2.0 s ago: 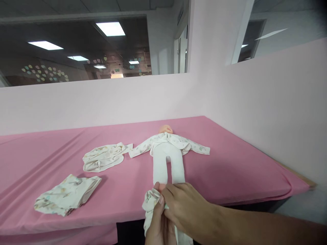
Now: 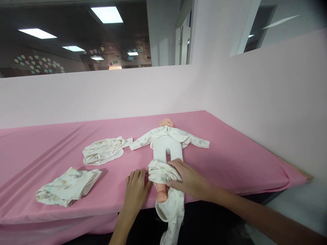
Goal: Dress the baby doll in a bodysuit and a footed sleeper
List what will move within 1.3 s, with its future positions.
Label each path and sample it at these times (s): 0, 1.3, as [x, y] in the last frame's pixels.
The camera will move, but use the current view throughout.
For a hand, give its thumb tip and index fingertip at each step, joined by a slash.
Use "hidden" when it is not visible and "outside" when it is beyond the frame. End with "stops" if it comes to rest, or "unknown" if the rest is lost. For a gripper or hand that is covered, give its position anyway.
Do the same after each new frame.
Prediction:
white printed baby pants: [170, 189] [191, 186]
left hand: [149, 178]/[148, 175] [156, 193]/[160, 172]
right hand: [172, 184]/[168, 169] [210, 175]/[212, 187]

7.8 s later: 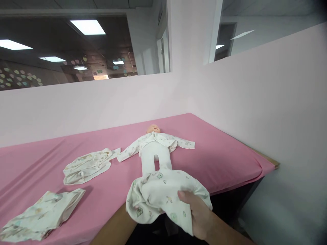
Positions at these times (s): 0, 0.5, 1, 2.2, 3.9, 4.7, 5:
white printed baby pants: [166, 195] [167, 192] [170, 191] [167, 208] [175, 196] [181, 194] [179, 193]
right hand: [177, 188]/[155, 186] [161, 199]/[157, 189] [187, 171]/[181, 168] [181, 190]/[182, 199] [191, 174]/[182, 175] [193, 177]/[184, 177] [189, 181]/[182, 177]

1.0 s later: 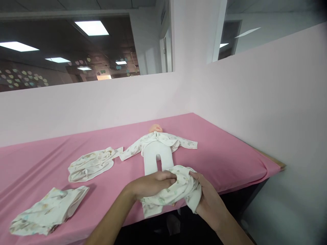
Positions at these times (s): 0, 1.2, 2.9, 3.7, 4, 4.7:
white printed baby pants: [173, 191] [169, 207] [178, 196] [183, 193] [182, 193] [177, 181]
left hand: [175, 181]/[180, 183] [169, 186]/[177, 187] [178, 175]/[182, 170] [183, 191]/[190, 180] [175, 180]/[181, 178] [187, 198]/[179, 197]
right hand: [189, 171]/[183, 168] [184, 189]/[184, 199] [194, 174]/[184, 175] [195, 177]/[186, 177] [191, 181]/[184, 177] [194, 175]/[179, 170]

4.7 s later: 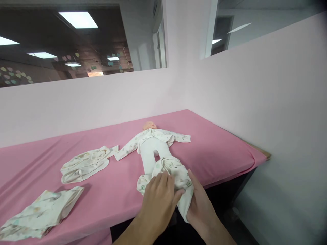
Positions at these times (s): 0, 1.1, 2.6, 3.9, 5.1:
white printed baby pants: [171, 176] [169, 177] [162, 171] [162, 172] [160, 178]
left hand: [181, 191]/[173, 190] [163, 160]/[162, 164] [166, 192]/[176, 185] [157, 184]/[155, 192] [145, 199]/[146, 192]
right hand: [187, 169]/[173, 165] [182, 185]/[178, 186] [181, 192]/[174, 184] [183, 180]/[183, 179] [171, 160]/[170, 160]

